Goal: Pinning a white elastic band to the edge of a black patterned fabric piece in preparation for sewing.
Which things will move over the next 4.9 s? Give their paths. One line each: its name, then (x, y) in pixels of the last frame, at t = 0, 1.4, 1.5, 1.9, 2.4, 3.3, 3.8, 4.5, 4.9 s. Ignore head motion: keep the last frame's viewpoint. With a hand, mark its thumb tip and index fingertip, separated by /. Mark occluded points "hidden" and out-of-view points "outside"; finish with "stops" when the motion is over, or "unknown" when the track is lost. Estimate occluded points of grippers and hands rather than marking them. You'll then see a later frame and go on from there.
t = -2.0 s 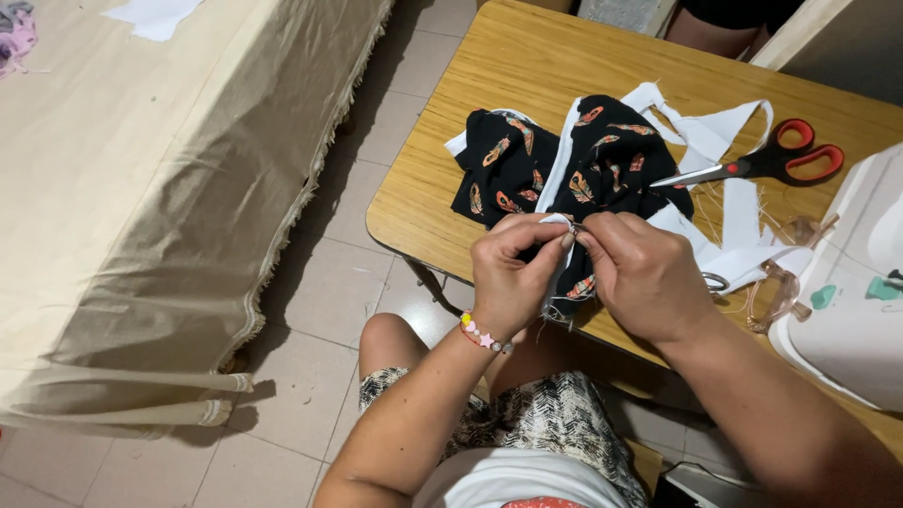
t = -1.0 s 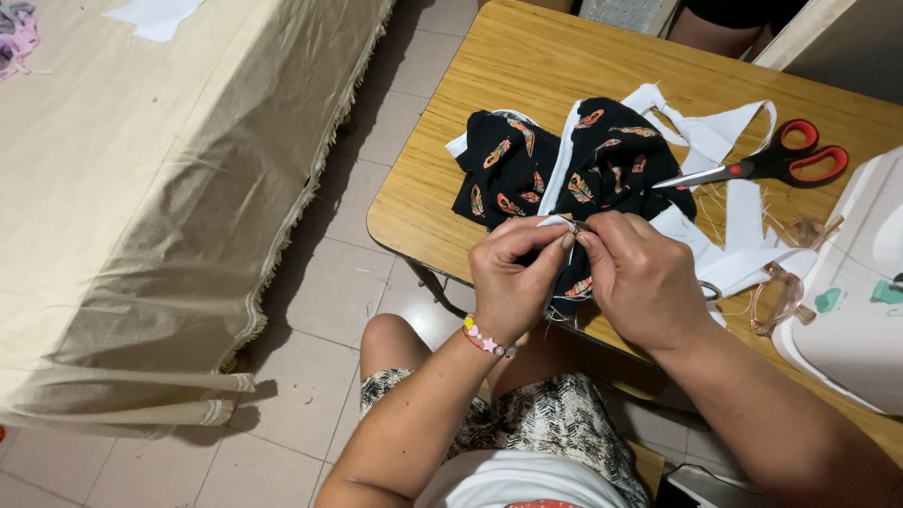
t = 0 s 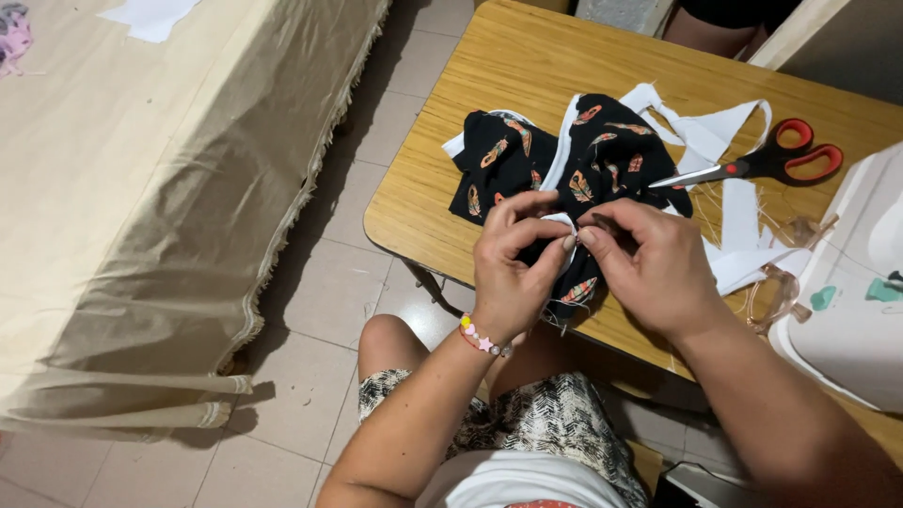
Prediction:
black feather-print fabric with white elastic trim: (569, 179) (570, 181) (568, 180) (570, 179) (572, 177) (569, 176) (570, 184) (539, 198) (550, 195)
scissors with red and black handles: (761, 164) (761, 164) (761, 164) (761, 164) (761, 164) (761, 164) (761, 164) (761, 164) (754, 181)
silver metal scissors: (652, 250) (661, 247) (658, 245) (676, 252) (687, 256) (681, 258) (695, 221) (626, 225) (626, 225)
left hand: (569, 235)/(568, 227) (574, 241)/(574, 242) (569, 235)/(570, 233) (571, 231)/(560, 229) (576, 238)/(573, 239) (565, 227)/(562, 228) (551, 219)/(550, 223) (505, 211)/(505, 211) (510, 214)/(512, 217)
right hand: (584, 230)/(586, 225) (594, 230)/(593, 225) (596, 228)/(594, 226) (590, 238)/(591, 238) (591, 235)/(592, 239) (592, 222)/(598, 206) (712, 189)/(683, 164) (679, 202)/(664, 196) (686, 155)/(675, 149)

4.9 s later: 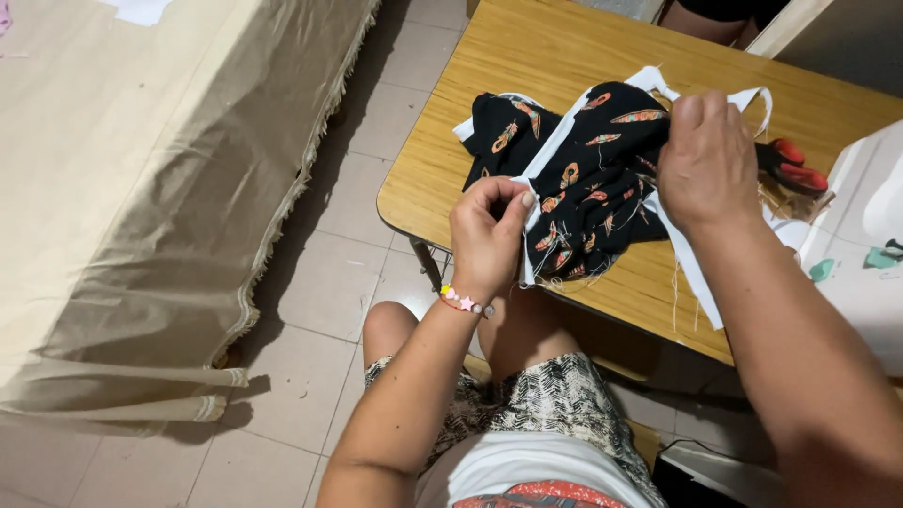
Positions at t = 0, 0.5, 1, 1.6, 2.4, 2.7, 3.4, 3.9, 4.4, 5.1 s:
black feather-print fabric with white elastic trim: (567, 175) (568, 165) (577, 158) (579, 159) (579, 158) stops
scissors with red and black handles: (762, 161) (701, 209) (685, 219) (685, 220) (685, 216) (683, 218) (665, 218) (669, 219) (665, 216) (685, 222)
left hand: (527, 194)/(529, 197) (526, 191)/(526, 193) (530, 194)/(530, 193) (535, 196)/(533, 195) (534, 195)/(532, 195) (535, 197)/(534, 195) (546, 203)/(543, 199) (547, 203)/(545, 201) (550, 203)/(548, 206) (543, 199)/(540, 202)
right hand: (694, 138)/(684, 132) (582, 192)/(555, 157) (563, 196)/(565, 198) (564, 195)/(566, 198) (563, 191)/(560, 189) (563, 192)/(557, 188) (564, 194)/(560, 192) (567, 199)/(568, 200) (573, 202)/(564, 194) (563, 184)/(578, 158)

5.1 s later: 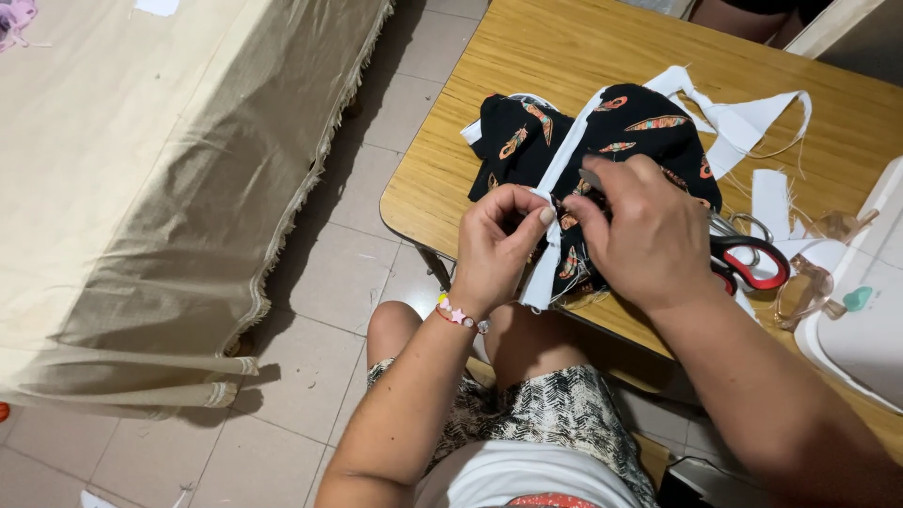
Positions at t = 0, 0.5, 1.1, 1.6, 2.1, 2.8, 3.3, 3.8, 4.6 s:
left hand: (550, 211)/(547, 214) (543, 210)/(541, 212) (547, 210)/(545, 212) (548, 211)/(546, 212) (549, 211)/(547, 213) (558, 219)/(554, 220) (558, 222)/(555, 222) (567, 225)/(560, 217) (535, 258)/(545, 259)
right hand: (572, 196)/(589, 168) (574, 210)/(578, 214) (573, 210)/(577, 211) (573, 209)/(577, 213) (574, 212)/(575, 215) (572, 214)/(571, 205) (578, 214)/(580, 217) (583, 216)/(585, 218) (577, 209)/(560, 198)

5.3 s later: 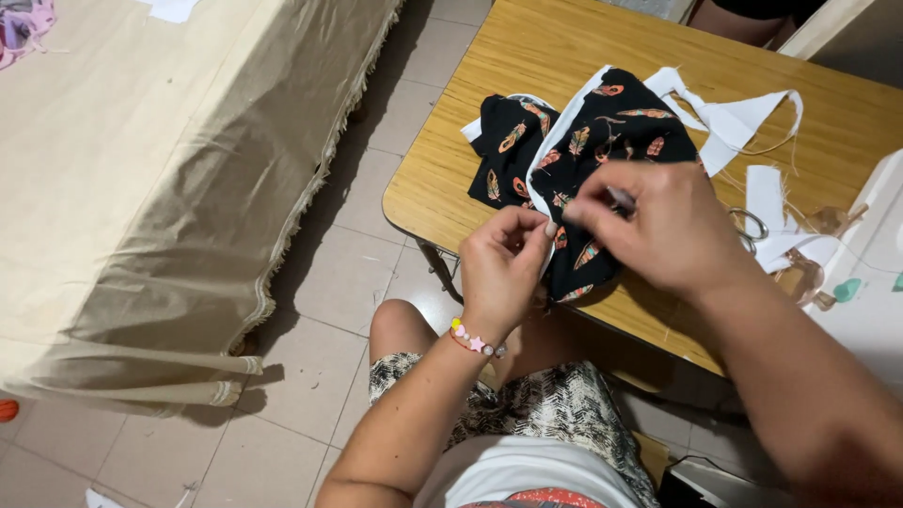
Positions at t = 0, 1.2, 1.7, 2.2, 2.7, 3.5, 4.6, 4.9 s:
scissors with red and black handles: (677, 233) (691, 243) (720, 238) (731, 251) stops
left hand: (546, 224)/(549, 223) (572, 213)/(572, 212) stops
right hand: (574, 205)/(579, 203) (592, 205)/(587, 197) (624, 192)/(608, 155) (598, 213)/(599, 209) stops

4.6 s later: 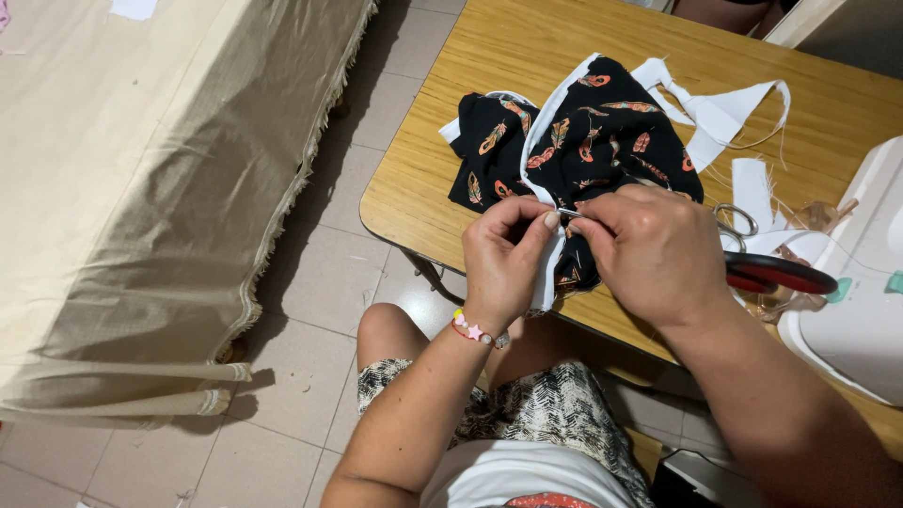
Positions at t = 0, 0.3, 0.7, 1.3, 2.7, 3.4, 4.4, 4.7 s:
scissors with red and black handles: (721, 260) (720, 261) (719, 260) (720, 257) (690, 249) (693, 244) (685, 237) (677, 242)
right hand: (580, 218)/(585, 215) (579, 219)/(584, 215) (580, 218)/(585, 215) (578, 216)/(581, 219) (577, 216)/(581, 222) (580, 212)/(582, 209) (585, 201)/(581, 197) (575, 217)/(565, 210)

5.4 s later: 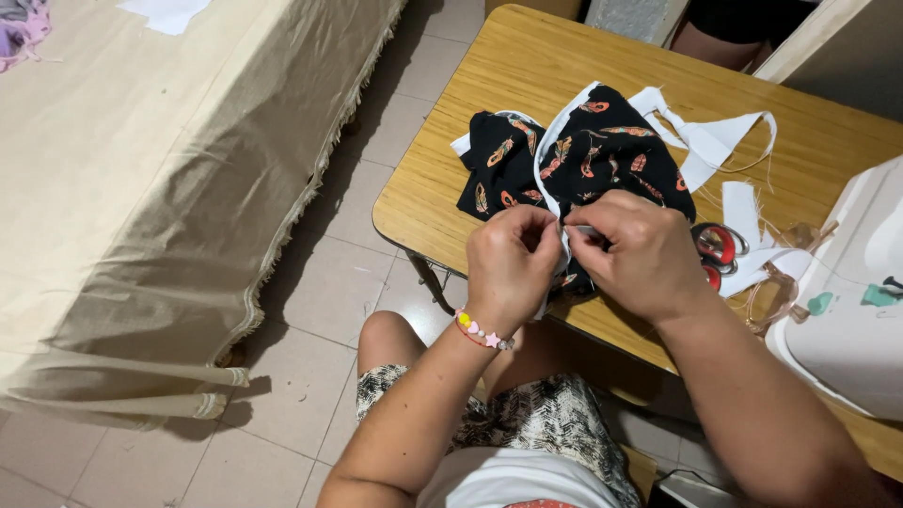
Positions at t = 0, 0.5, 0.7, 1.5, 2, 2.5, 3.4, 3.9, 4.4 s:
scissors with red and black handles: (676, 248) (686, 249) (676, 253) (709, 256) (710, 254) (709, 252) (704, 261) stops

